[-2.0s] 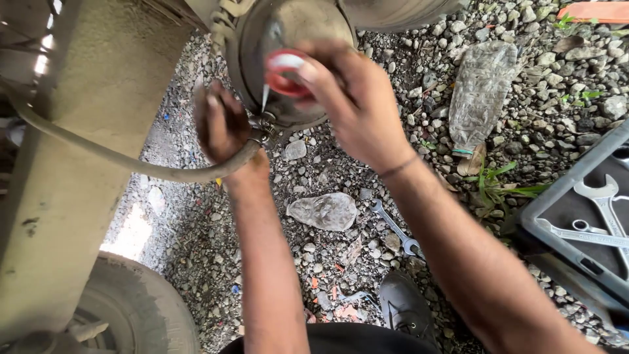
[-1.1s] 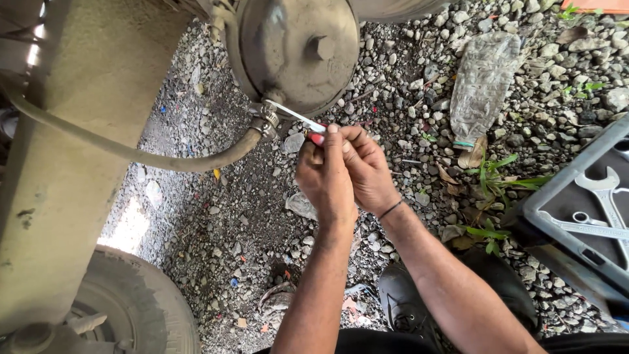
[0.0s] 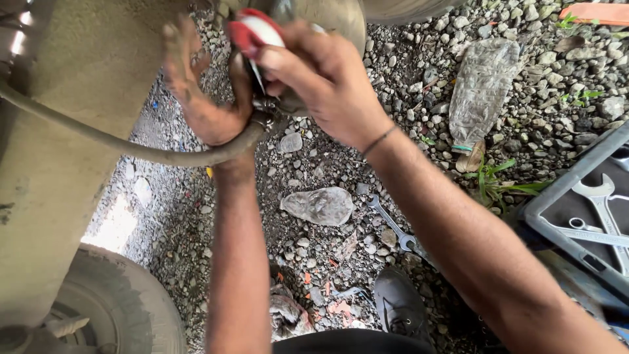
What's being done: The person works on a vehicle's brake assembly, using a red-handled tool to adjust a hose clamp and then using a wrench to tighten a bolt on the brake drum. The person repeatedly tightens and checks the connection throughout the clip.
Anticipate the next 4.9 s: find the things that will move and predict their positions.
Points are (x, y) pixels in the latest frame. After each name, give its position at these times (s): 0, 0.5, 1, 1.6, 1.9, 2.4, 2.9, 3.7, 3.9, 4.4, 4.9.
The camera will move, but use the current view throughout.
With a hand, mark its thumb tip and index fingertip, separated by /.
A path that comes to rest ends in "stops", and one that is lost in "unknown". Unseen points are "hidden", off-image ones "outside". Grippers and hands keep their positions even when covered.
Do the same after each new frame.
red thread-tape spool: (258, 34) (359, 121) (353, 149) (419, 239) stops
strip of white thread tape: (258, 79) (311, 104) (297, 114) (315, 124) (312, 127) (282, 139) (252, 154) (280, 121) (291, 108) (282, 128) (261, 117)
left hand: (241, 59)/(172, 47) (304, 152)/(316, 133) (329, 130)/(331, 116) (345, 139)/(348, 127) (336, 143)/(346, 143) (240, 185)/(246, 189) (244, 129)/(252, 137) (325, 93)/(328, 119) (357, 139)/(356, 147) (249, 172)/(251, 167) (235, 107)/(237, 98)
right hand: (270, 60)/(262, 50) (373, 142)/(361, 130) (364, 168)/(355, 162) (403, 190)/(408, 174) (328, 123)/(330, 113) (284, 149)/(275, 152) (244, 161)/(238, 164) (347, 70)/(322, 97) (315, 95)/(311, 108) (303, 140)/(305, 157) (233, 146)/(227, 144)

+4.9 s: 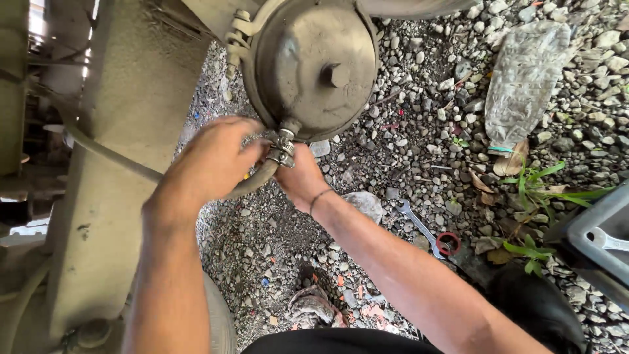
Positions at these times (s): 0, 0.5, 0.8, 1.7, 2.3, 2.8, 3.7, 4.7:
strip of white thread tape: (284, 133) (272, 118) (306, 136) (283, 129) (275, 122) (298, 133) (283, 130) (292, 135)
left hand: (258, 131)/(260, 121) (256, 107)/(261, 122) (351, 154)/(348, 167) (266, 139)/(263, 126) (258, 111)/(257, 113) (353, 171)/(344, 183) (256, 129)/(259, 125) (281, 191)/(272, 192)
right hand: (262, 159)/(257, 157) (300, 173)/(296, 179) (329, 125)/(321, 144) (269, 149)/(264, 155) (303, 164)/(296, 170) (317, 137)/(310, 145) (268, 164)/(262, 167) (304, 146)/(299, 155)

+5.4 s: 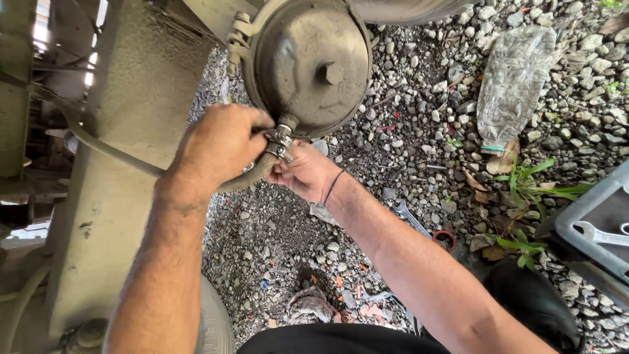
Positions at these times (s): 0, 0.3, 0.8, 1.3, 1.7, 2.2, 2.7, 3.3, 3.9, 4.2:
left hand: (263, 137)/(268, 129) (255, 121)/(254, 118) (300, 126)/(298, 133) (388, 323)/(393, 281) (370, 283)/(378, 260) (314, 214)/(310, 195) (270, 218)/(255, 220) (233, 318)/(225, 310) (325, 224)/(332, 195) (303, 243)/(291, 201)
right hand: (266, 146)/(267, 150) (267, 169)/(263, 181) (360, 122)/(351, 129) (427, 83)/(438, 66) (294, 134)/(282, 110) (302, 124)/(312, 120) (300, 128)/(314, 137) (320, 154)/(325, 148) (339, 245)/(352, 243) (341, 202)/(314, 190)

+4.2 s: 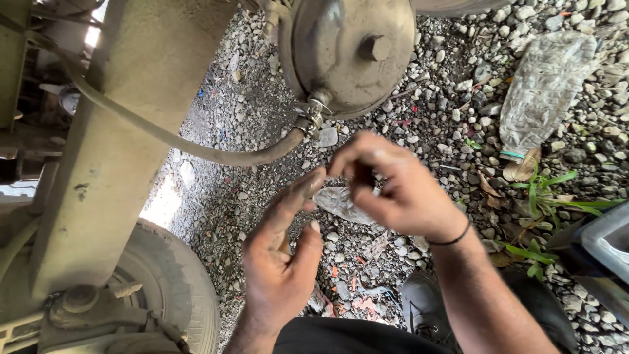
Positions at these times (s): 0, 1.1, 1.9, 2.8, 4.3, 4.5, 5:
silver open-end wrench: (429, 222) (429, 222) (429, 222) hidden (448, 125) (486, 125) (497, 102)
left hand: (318, 227)/(313, 182) (257, 167)/(257, 130) (259, 169)/(268, 138) (256, 173)/(262, 138) (292, 169)/(269, 128) (290, 168)/(269, 130) (306, 158)/(281, 115)
right hand: (361, 189)/(335, 173) (357, 138)/(323, 111) (323, 152)/(320, 127) (314, 164)/(294, 117) (444, 113)/(442, 120) (474, 127)/(485, 118) (477, 128)/(474, 93)

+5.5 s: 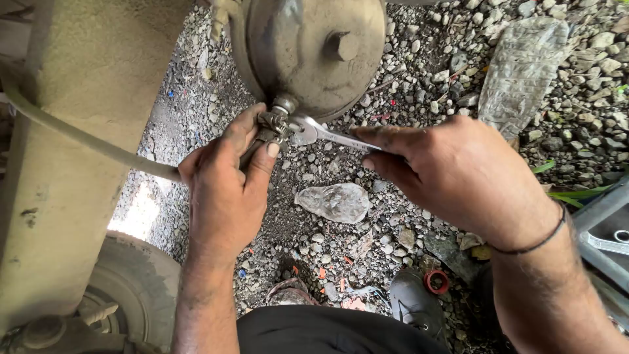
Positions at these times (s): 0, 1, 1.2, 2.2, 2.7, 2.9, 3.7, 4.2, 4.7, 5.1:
silver open-end wrench: (359, 144) (326, 144) (325, 145) (331, 92) (332, 100) (332, 102) (371, 142) (334, 88) (335, 151) (318, 162)
left hand: (272, 150)/(260, 111) (279, 146)/(254, 110) (275, 145)/(258, 150) (290, 138)/(271, 142) (285, 139)/(267, 140) (286, 138)/(266, 140) (289, 140)/(271, 134) (289, 140)/(274, 146) (284, 142)/(271, 147) (281, 141)/(268, 150)
right hand: (365, 166)/(351, 136) (332, 156)/(337, 153) (327, 157)/(330, 154) (334, 93)/(354, 65) unknown

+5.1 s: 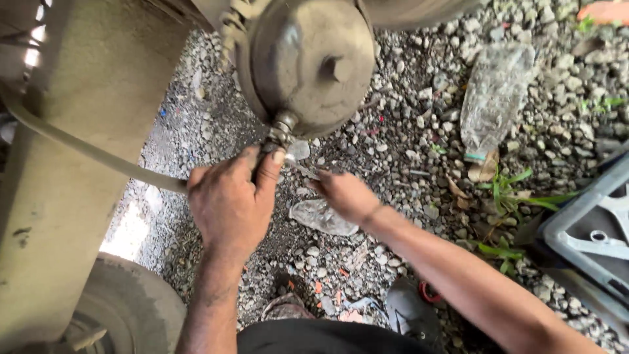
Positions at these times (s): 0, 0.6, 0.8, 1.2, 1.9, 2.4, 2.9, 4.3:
silver open-end wrench: (313, 175) (401, 122) (410, 107) (399, 91) (409, 110) (393, 127) (391, 125) (384, 135)
left hand: (278, 155)/(266, 163) (280, 167)/(262, 167) (321, 181)/(312, 174) (287, 141)/(262, 124) (275, 142)/(266, 133) (255, 128)/(249, 126) (273, 192)/(270, 199) (189, 133)/(170, 115)
right hand: (311, 183)/(319, 185) (408, 132)/(413, 112) (424, 114)/(427, 102) (405, 90)/(407, 87) (421, 114)/(419, 106) (402, 132)/(401, 121) (404, 126)/(400, 118) (401, 142)/(392, 124)

